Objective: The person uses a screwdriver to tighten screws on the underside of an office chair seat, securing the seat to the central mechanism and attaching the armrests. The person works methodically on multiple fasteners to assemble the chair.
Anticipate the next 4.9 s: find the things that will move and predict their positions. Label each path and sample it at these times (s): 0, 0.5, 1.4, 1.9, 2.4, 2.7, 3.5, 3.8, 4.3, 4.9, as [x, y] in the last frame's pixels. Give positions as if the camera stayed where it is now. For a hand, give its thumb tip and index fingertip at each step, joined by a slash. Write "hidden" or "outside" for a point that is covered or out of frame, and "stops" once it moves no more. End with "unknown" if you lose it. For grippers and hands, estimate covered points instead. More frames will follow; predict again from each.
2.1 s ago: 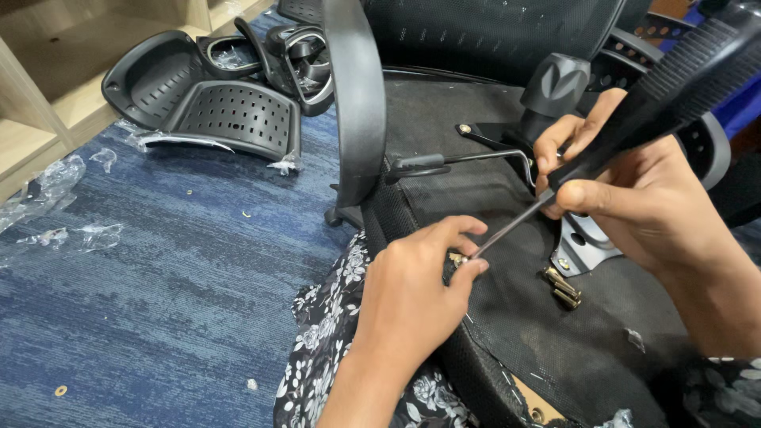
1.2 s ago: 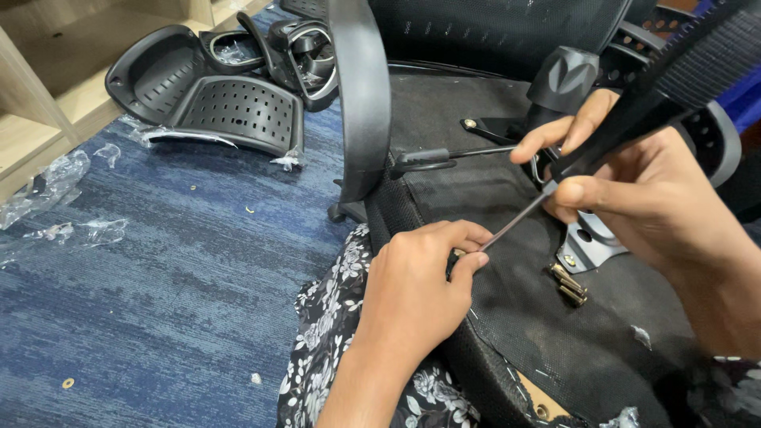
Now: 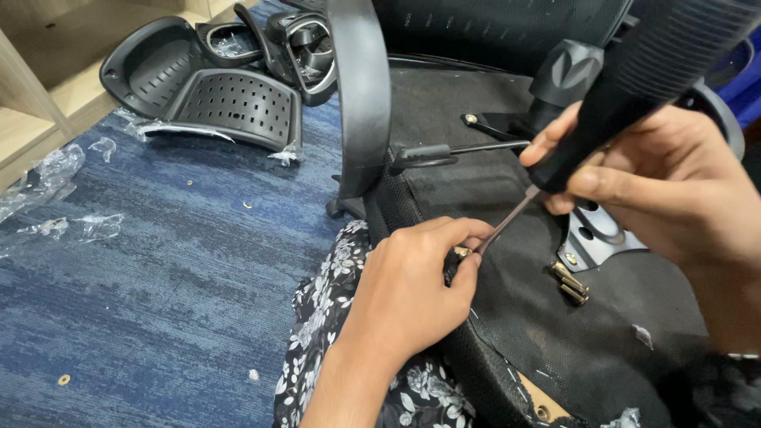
black-handled screwdriver: [592, 128] [599, 127] [588, 120] [600, 125] [600, 132] [611, 129] [612, 128] [615, 134] stops
left hand: [477, 255]/[488, 228] [477, 256]/[478, 234] [477, 255]/[491, 224] [479, 257]/[483, 231] [479, 258]/[481, 216] [478, 259]/[486, 223] [476, 261]/[488, 228] [496, 266]/[481, 208] [476, 263]/[484, 224] [475, 263]/[481, 225]
right hand: [589, 175]/[569, 142] [588, 180]/[556, 136] [558, 177]/[540, 144] [584, 164]/[557, 112] [546, 186]/[558, 150] [593, 165]/[559, 120] [603, 172]/[557, 137] [565, 197]/[564, 147] [588, 180]/[559, 154] [581, 181]/[542, 156]

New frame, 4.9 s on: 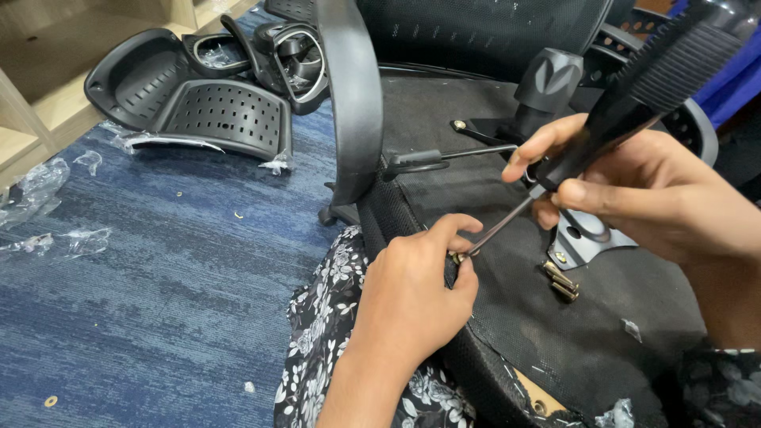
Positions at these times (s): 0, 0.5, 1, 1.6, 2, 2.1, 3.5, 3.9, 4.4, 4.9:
black-handled screwdriver: [591, 140] [591, 144] [601, 140] [578, 131] [589, 140] [591, 141] [556, 121] [584, 134] [579, 130] [560, 133]
left hand: [469, 266]/[473, 229] [472, 261]/[469, 218] [474, 266]/[476, 222] [463, 251]/[480, 237] [466, 260]/[468, 226] [463, 258]/[471, 230] [464, 258]/[475, 233] [477, 269]/[473, 232] [462, 255]/[478, 233] [467, 258]/[475, 241]
right hand: [566, 184]/[529, 162] [545, 203]/[539, 160] [586, 179]/[541, 147] [574, 173]/[526, 136] [549, 189]/[527, 158] [562, 187]/[526, 156] [561, 161]/[522, 116] [555, 177]/[550, 152] [580, 159]/[539, 126] [539, 171]/[529, 141]

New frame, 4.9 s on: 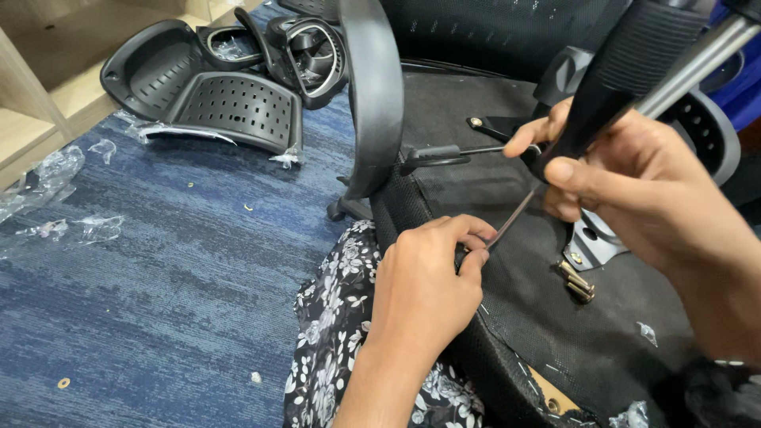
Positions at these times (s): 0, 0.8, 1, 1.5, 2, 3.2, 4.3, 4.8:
black-handled screwdriver: [580, 128] [585, 132] [598, 133] [583, 130] [594, 133] [580, 130] stops
left hand: [480, 253]/[488, 236] [489, 259]/[488, 247] [488, 253]/[487, 240] [491, 257]/[487, 242] [484, 256]/[478, 250] [486, 254]/[481, 238] [488, 265]/[488, 231] [487, 265]/[486, 233]
right hand: [557, 167]/[547, 136] [570, 171]/[561, 138] [578, 169]/[571, 137] [590, 170]/[554, 111] [585, 168]/[559, 156] [571, 163]/[549, 145] [577, 159]/[550, 127] [571, 166]/[554, 145]

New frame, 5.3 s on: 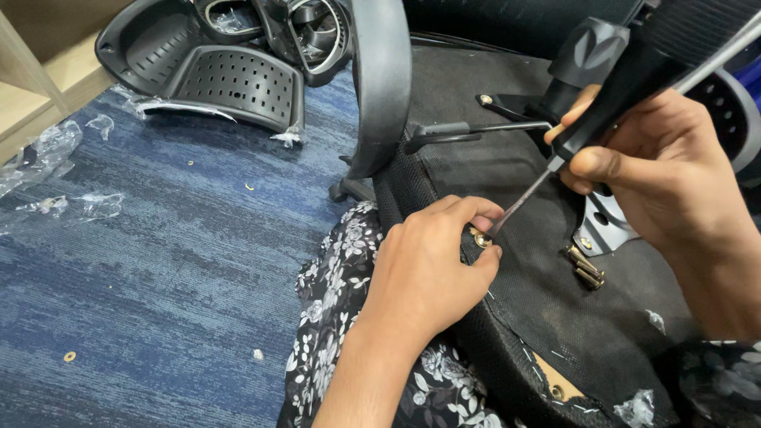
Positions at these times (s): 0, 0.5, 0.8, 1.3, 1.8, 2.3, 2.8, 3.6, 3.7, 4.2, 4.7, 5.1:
black-handled screwdriver: [598, 117] [664, 94] [670, 108] [621, 190] [612, 229] [617, 215] [596, 255] [576, 264] [577, 261] [654, 193] [715, 181] outside
brass screw: [589, 279] [589, 279] [589, 279] [589, 279] [590, 277] [584, 279] [580, 363] [565, 425] [567, 425] outside outside outside
left hand: [495, 251]/[496, 217] [497, 248]/[496, 215] [494, 249]/[495, 215] [483, 238]/[493, 215] [486, 236]/[493, 215] [532, 295]/[522, 246] [547, 325]/[558, 304] [548, 368]/[553, 335] [558, 385]/[559, 343] [558, 379]/[569, 331] [545, 371]/[559, 330] [548, 373]/[558, 343]
right hand: [580, 159]/[578, 123] [684, 79]/[665, 83] [680, 116]/[654, 127] [598, 234]/[602, 231] [613, 277]/[591, 253] [610, 264]/[594, 244] [612, 321]/[587, 295] [575, 343]/[572, 315] [572, 341]/[575, 311] [664, 210]/[614, 183] outside/[745, 133] outside

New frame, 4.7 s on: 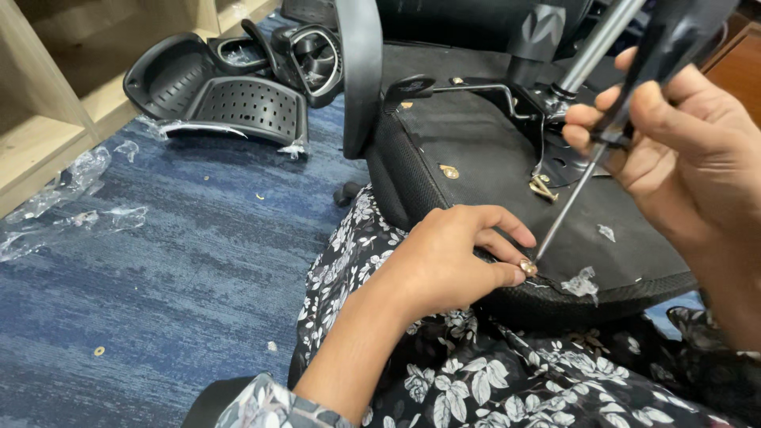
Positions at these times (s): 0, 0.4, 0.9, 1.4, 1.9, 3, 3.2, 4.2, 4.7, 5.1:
black-handled screwdriver: [621, 113] [653, 104] [678, 158] [616, 166] [610, 176] [646, 102] [647, 103] [594, 107] [605, 102] [600, 112]
brass screw: [528, 267] [528, 278] [543, 284] [550, 289] [515, 278] [503, 274] [502, 275] [506, 278] [504, 276] [500, 274]
black office chair seat with mechanism: [537, 171] [537, 171] [537, 171] [546, 188] [542, 186] [575, 189] stops
left hand: [510, 278]/[521, 249] [514, 281]/[522, 262] [517, 285]/[527, 270] [524, 292]/[524, 276] [493, 283]/[494, 263] [481, 279]/[486, 253] [482, 279]/[482, 256] [483, 278]/[489, 268] [486, 274]/[489, 257] [482, 277]/[492, 258]
right hand: [651, 97]/[635, 74] [640, 106]/[658, 60] [678, 105]/[667, 121] [607, 131]/[602, 154] [594, 143]/[594, 167] [698, 62]/[629, 96] [705, 60]/[631, 87] [653, 73]/[572, 63] [667, 60]/[587, 51] [656, 68]/[589, 54]

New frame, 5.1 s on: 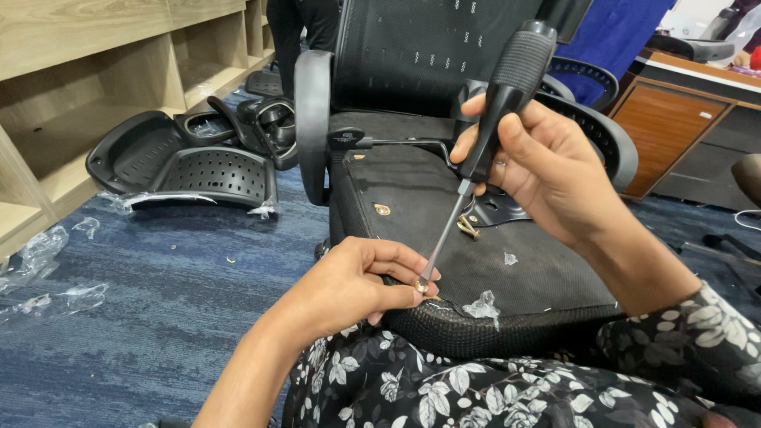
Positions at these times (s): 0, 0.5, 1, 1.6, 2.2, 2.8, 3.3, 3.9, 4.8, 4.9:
black-handled screwdriver: [482, 152] [468, 143] [462, 143] [473, 142] [480, 147] [481, 148] [456, 142] [482, 146] [474, 153] [483, 152]
left hand: [418, 295]/[429, 279] [426, 293]/[427, 277] [430, 292]/[419, 290] [427, 290]/[416, 287] [429, 294]/[422, 289] [425, 293]/[413, 286] [421, 292]/[421, 289] [429, 291]/[429, 285] [431, 292]/[427, 286] [436, 301]/[430, 288]
right hand: [508, 119]/[468, 111] [473, 159]/[447, 131] [476, 166]/[438, 140] [470, 172]/[435, 157] [462, 187]/[445, 151] [460, 183]/[456, 153] [461, 178]/[431, 154] [473, 185]/[431, 156] [474, 192]/[440, 168] [466, 199]/[449, 167]

